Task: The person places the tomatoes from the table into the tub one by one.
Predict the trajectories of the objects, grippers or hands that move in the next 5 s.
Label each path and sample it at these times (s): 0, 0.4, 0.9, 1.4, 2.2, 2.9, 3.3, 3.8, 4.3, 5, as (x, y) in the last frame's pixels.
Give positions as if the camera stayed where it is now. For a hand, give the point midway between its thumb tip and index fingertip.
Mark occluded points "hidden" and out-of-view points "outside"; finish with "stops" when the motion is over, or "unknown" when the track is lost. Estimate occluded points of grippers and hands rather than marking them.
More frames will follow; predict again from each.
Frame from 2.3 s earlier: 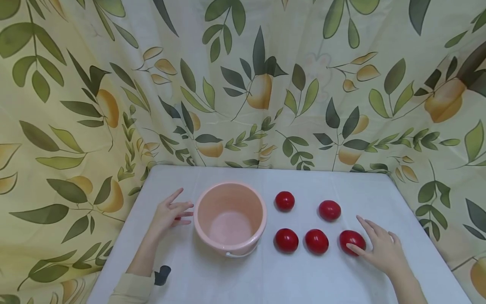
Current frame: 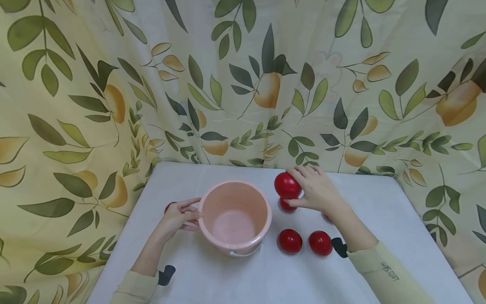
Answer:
red tomato: (288, 186) (244, 196) (224, 210) (224, 219) (228, 218) stops
right hand: (295, 186) (252, 197) (232, 211) (234, 219) (236, 217) (232, 203) (273, 183) (326, 194) (340, 212) (340, 212)

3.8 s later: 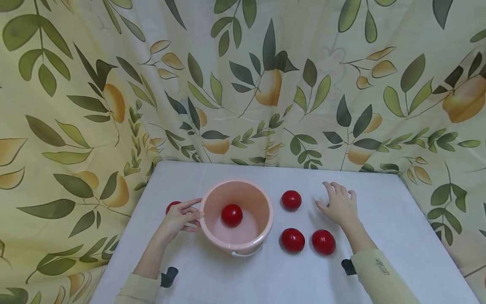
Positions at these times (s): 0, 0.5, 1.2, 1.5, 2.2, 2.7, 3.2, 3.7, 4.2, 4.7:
red tomato: (336, 211) (336, 210) (335, 210) (329, 196) (274, 177) (232, 199) (220, 218) (221, 230) stops
right hand: (329, 193) (343, 211) (343, 211) (338, 197) (282, 178) (241, 200) (228, 220) (230, 231) (235, 232) (228, 216)

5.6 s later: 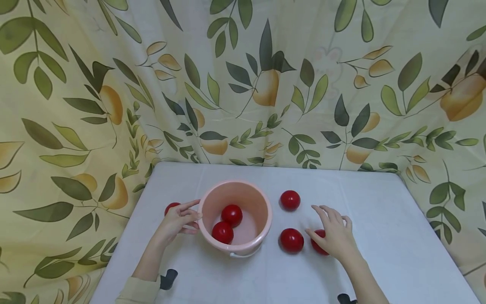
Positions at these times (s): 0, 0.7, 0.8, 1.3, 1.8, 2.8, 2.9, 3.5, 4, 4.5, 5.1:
red tomato: (320, 241) (321, 241) (321, 241) (320, 213) (276, 189) (238, 223) (238, 224) (249, 223) stops
right hand: (317, 219) (329, 243) (330, 242) (328, 214) (287, 190) (247, 225) (248, 226) (240, 210) (290, 182) (298, 200) (297, 192)

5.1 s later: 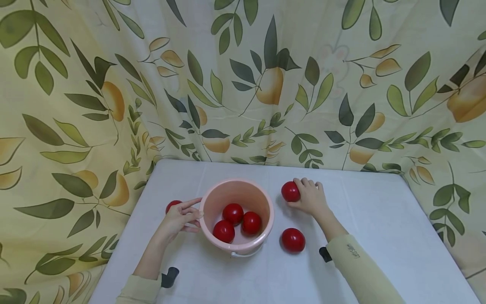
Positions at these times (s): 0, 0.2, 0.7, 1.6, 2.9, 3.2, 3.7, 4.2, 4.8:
red tomato: (291, 192) (288, 181) (247, 186) (220, 215) stops
red tomato: (293, 240) (293, 240) (293, 240) (293, 240) (293, 240) (293, 240) (293, 240) (298, 220) (265, 201)
right hand: (299, 191) (295, 182) (257, 186) (227, 215) (292, 220) (298, 236) (300, 240) (305, 221) (273, 203)

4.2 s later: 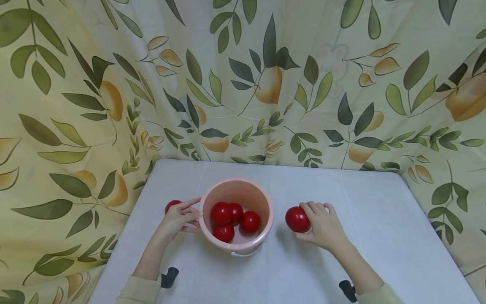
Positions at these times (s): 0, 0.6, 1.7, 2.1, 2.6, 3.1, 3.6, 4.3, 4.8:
red tomato: (298, 220) (265, 201) (236, 225) (237, 232) (240, 236) stops
left hand: (211, 205) (211, 206) (211, 206) (210, 206) (210, 205) (211, 206) (211, 206) (211, 206) (186, 201)
right hand: (304, 221) (273, 202) (244, 226) (245, 231) (240, 221) (270, 179) (280, 198) (278, 208) (277, 207)

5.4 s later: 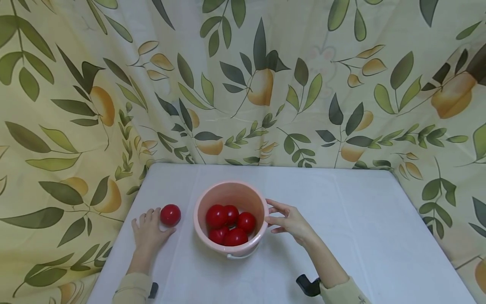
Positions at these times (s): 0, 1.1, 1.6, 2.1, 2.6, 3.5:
red tomato: (170, 215) (173, 209) (183, 188) (214, 188) (236, 203) (238, 207)
left hand: (176, 218) (182, 209) (191, 188) (221, 188) (243, 204) (243, 207)

